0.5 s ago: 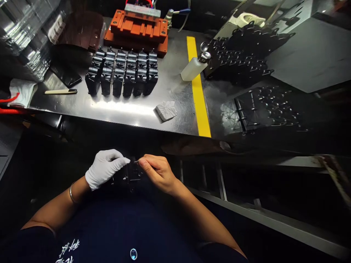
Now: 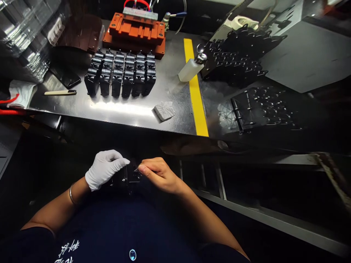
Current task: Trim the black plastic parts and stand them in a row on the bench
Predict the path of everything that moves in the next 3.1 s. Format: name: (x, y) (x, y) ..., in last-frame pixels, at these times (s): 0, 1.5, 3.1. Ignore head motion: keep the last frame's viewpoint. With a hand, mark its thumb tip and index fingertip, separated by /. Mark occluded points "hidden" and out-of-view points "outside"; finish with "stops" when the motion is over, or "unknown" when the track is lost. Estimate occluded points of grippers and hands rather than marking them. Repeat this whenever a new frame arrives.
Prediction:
black plastic part: (126, 177) (127, 173) (122, 166)
left hand: (130, 160)/(122, 166) (130, 155)/(122, 162) (123, 142)/(121, 155)
right hand: (140, 168)/(153, 180) (135, 179)/(146, 174) (140, 162)/(138, 169)

